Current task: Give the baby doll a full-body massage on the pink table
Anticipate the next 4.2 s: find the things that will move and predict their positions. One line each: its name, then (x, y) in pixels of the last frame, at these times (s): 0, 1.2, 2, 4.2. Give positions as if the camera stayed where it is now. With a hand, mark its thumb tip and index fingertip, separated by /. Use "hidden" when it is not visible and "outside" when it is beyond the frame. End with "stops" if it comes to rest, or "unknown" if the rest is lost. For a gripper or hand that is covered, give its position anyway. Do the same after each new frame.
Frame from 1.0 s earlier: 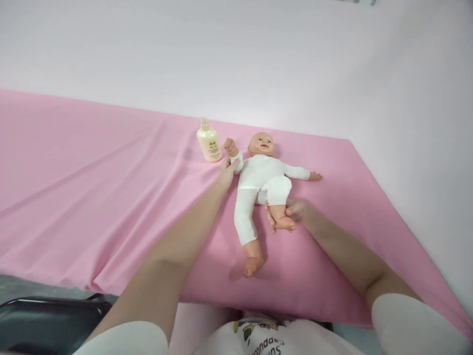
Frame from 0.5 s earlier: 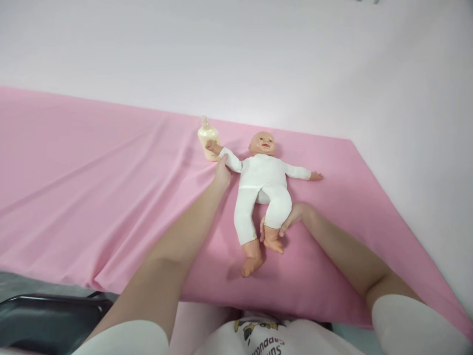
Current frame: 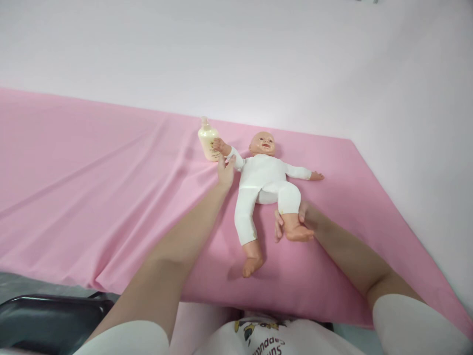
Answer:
left hand: (234, 155)/(233, 153) (236, 156)/(231, 154) (236, 157)/(231, 155) (249, 167)/(247, 159)
right hand: (302, 220)/(284, 224) (296, 226)/(277, 229) (304, 228)/(283, 237) (305, 207)/(287, 214)

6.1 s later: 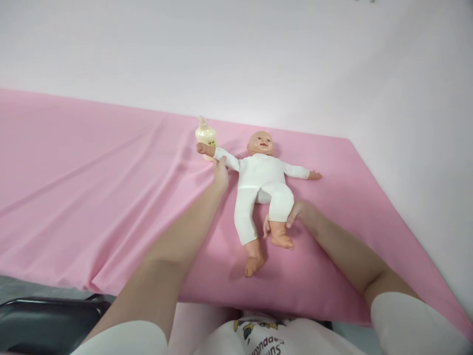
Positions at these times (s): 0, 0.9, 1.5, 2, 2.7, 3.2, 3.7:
left hand: (225, 154)/(226, 154) (247, 168)/(248, 162) (221, 157)/(219, 157) (221, 156)/(223, 157) (248, 177)/(255, 167) (232, 159)/(232, 157) (224, 156)/(228, 160)
right hand: (290, 226)/(276, 224) (286, 173)/(279, 188) (278, 228)/(261, 225) (285, 223)/(269, 223) (285, 171)/(281, 186) (292, 193)/(275, 204) (281, 237)/(274, 233)

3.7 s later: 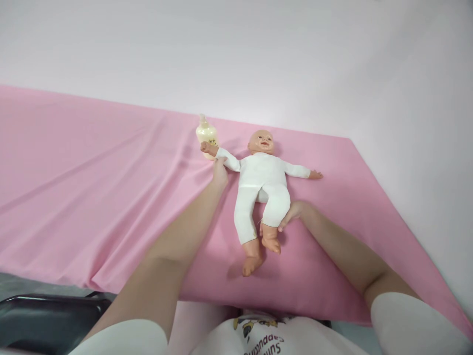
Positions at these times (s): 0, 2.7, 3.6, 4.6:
left hand: (225, 154)/(228, 159) (250, 171)/(253, 164) (237, 160)/(235, 157) (232, 156)/(230, 156)
right hand: (282, 237)/(274, 232) (292, 190)/(277, 199) (291, 188)/(275, 197) unknown

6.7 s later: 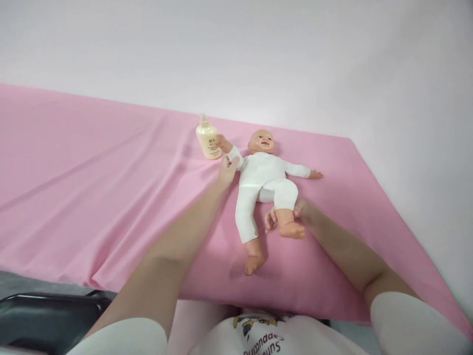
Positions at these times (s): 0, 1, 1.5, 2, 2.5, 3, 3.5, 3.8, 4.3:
left hand: (239, 156)/(239, 155) (253, 168)/(252, 161) (232, 155)/(231, 155) (234, 154)/(232, 155) (251, 170)/(256, 163) (249, 169)/(253, 161) (235, 159)/(233, 155) (233, 156)/(231, 155) (245, 164)/(248, 157)
right hand: (297, 215)/(279, 222) (290, 183)/(277, 193) unknown

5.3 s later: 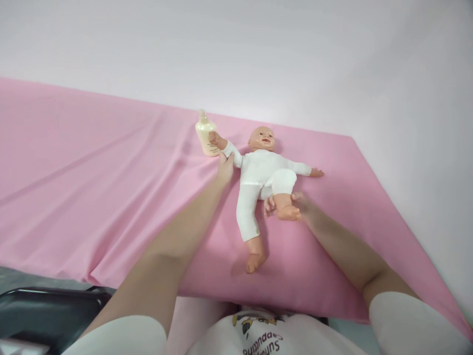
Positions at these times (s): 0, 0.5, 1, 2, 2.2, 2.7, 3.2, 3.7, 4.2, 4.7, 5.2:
left hand: (232, 153)/(230, 148) (227, 151)/(225, 149) (248, 162)/(249, 156) (238, 157)/(237, 153) (229, 153)/(228, 153) (233, 153)/(232, 150) (250, 166)/(254, 160) (250, 167)/(253, 161) (237, 151)/(238, 152) (236, 149)/(239, 150) (251, 164)/(253, 157)

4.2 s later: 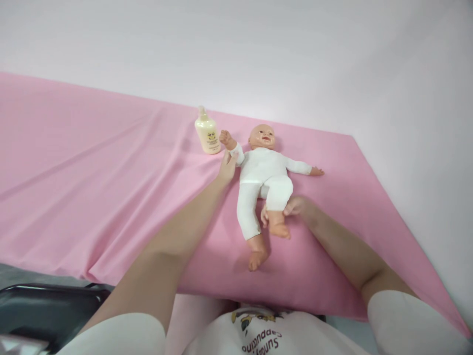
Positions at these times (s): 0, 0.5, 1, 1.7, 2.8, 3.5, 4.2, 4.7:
left hand: (236, 149)/(238, 150) (236, 147)/(239, 148) (250, 162)/(252, 155) (249, 159)/(252, 154) (236, 151)/(234, 146) (247, 164)/(256, 158) (239, 154)/(237, 147) (241, 157)/(233, 147)

